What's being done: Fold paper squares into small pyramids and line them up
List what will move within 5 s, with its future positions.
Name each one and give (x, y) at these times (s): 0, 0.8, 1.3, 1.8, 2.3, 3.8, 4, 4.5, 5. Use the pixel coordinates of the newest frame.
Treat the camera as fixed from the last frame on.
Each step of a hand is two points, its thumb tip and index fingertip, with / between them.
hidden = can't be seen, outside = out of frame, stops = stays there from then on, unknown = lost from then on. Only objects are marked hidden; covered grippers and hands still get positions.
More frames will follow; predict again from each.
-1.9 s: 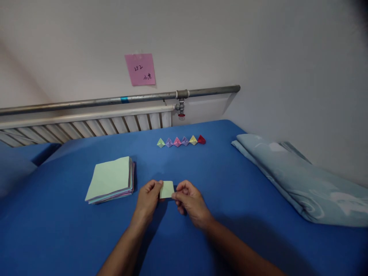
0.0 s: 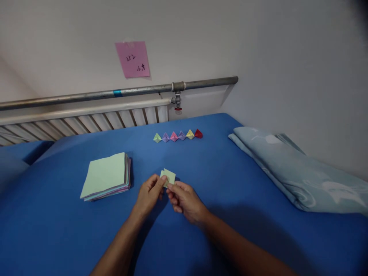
small folded light green paper: (168, 178) (162, 186) (164, 189) (166, 200) (168, 208) (169, 205) stops
left hand: (167, 175)/(164, 188) (161, 173)/(159, 185) (165, 176)/(160, 187) (169, 185)/(164, 194) (162, 199)/(169, 201) (165, 214)/(168, 207) (165, 211)/(167, 207) (163, 204)/(163, 207) (163, 202)/(161, 206)
right hand: (166, 183)/(168, 191) (161, 189)/(163, 197) (165, 188)/(168, 192) (172, 193)/(170, 192) (173, 200)/(169, 205) (177, 208)/(174, 209) (176, 207)/(177, 209) (175, 200)/(176, 203) (174, 198)/(176, 202)

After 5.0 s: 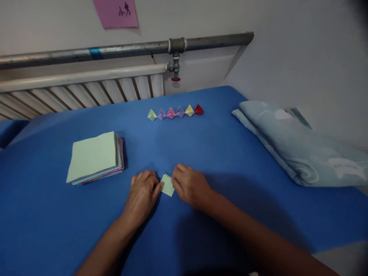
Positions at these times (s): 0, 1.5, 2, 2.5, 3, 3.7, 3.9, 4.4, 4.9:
small folded light green paper: (168, 185) (169, 186) (171, 187) (168, 189) (172, 163) (168, 171) (168, 171) (168, 172) (171, 175)
left hand: (161, 182)/(159, 187) (167, 195)/(169, 186) (166, 181)/(172, 179) (170, 184)/(170, 178) (173, 163)/(164, 167) (166, 169)/(163, 170) (165, 169)/(161, 170) (167, 173)/(163, 173) (164, 176)/(166, 179)
right hand: (173, 178)/(174, 182) (178, 178)/(180, 179) (178, 178)/(179, 180) (180, 179)/(178, 179) (169, 169)/(169, 168) (171, 175)/(174, 176) (172, 175)/(175, 176) (173, 173)/(176, 176) (178, 174)/(173, 174)

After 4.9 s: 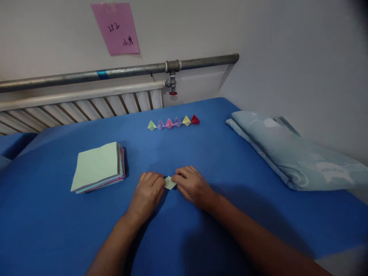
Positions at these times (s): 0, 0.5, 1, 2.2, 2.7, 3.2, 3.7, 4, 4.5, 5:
left hand: (163, 183)/(165, 187) (165, 192)/(168, 191) (165, 193)/(172, 188) (167, 189)/(169, 189) (166, 187)/(165, 191) (166, 186)/(162, 191) (166, 186)/(161, 191) (166, 186)/(160, 191) (165, 184)/(159, 188) (163, 187)/(157, 189)
right hand: (177, 181)/(172, 182) (178, 192)/(174, 190) (178, 191)/(176, 190) (177, 185)/(178, 188) (176, 185)/(178, 188) (176, 184)/(178, 186) (176, 183)/(178, 186) stops

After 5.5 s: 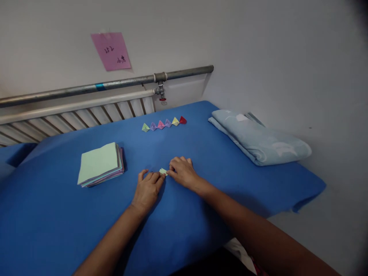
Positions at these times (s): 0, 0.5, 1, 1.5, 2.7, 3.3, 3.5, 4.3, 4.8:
small folded light green paper: (163, 172) (164, 173) (164, 173) (164, 173) (155, 163) (156, 164) stops
left hand: (160, 180)/(167, 175) (155, 184)/(166, 177) (156, 174)/(161, 167) (161, 175)/(163, 172) (154, 157)/(152, 160) (154, 158)/(152, 161) (157, 159)/(154, 162) (162, 168)/(158, 163) (160, 165)/(157, 163)
right hand: (168, 171)/(172, 173) (170, 171)/(173, 172) (170, 171)/(173, 172) (169, 173)/(170, 171) (155, 162)/(158, 165) (159, 164)/(158, 163) (160, 163)/(159, 163) (162, 164)/(160, 166) (162, 164)/(158, 164)

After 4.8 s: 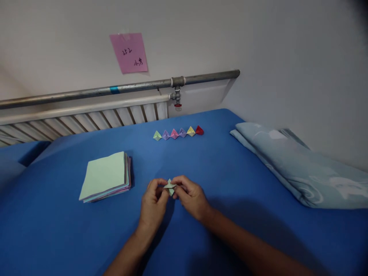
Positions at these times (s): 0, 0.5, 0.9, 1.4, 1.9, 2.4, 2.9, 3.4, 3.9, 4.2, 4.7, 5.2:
small folded light green paper: (170, 187) (171, 185) (172, 185) (173, 188) (176, 190) (175, 189) (176, 190) (177, 189) (173, 188) (173, 189) (173, 195) (171, 196)
left hand: (172, 189)/(168, 184) (170, 183)/(165, 180) (176, 189)/(167, 180) (178, 192)/(170, 185) (180, 191)/(175, 200) (178, 191)/(172, 199) (180, 193)/(174, 202) (180, 192)/(174, 203) (172, 185)/(168, 194) (173, 186)/(170, 195) (175, 189)/(172, 194) (173, 189)/(169, 194)
right hand: (175, 186)/(170, 186) (178, 186)/(170, 186) (178, 182)/(174, 182) (175, 185)/(173, 188) (175, 182)/(176, 189) (173, 182)/(176, 190) (175, 181)/(178, 189) (173, 182)/(178, 191) (172, 190)/(176, 197) (174, 193)/(178, 198) (175, 199)/(178, 203) (178, 194)/(178, 194)

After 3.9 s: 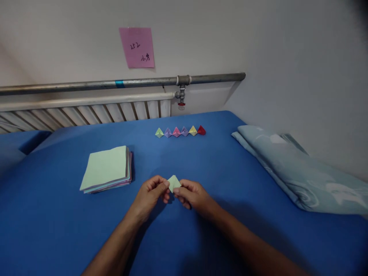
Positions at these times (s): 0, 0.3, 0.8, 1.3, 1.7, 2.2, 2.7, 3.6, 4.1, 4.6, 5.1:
small folded light green paper: (174, 183) (174, 184) (173, 190) (171, 191) (170, 195) (175, 198) (178, 201) (176, 198) stops
left hand: (174, 180)/(169, 188) (175, 181)/(171, 190) (176, 184)/(173, 190) (174, 184)/(169, 189) (175, 188)/(170, 191) (171, 192)/(171, 193) (171, 205)/(176, 204) (177, 204)/(176, 202) (173, 199)/(174, 199) (171, 197)/(172, 199) (171, 196)/(171, 202)
right hand: (173, 185)/(176, 192) (175, 188)/(178, 194) (175, 194)/(178, 198) (178, 189)/(179, 190) (178, 199)/(171, 197) (180, 196)/(176, 200) (183, 204)/(176, 199) (181, 204)/(177, 202) (182, 197)/(179, 200) stops

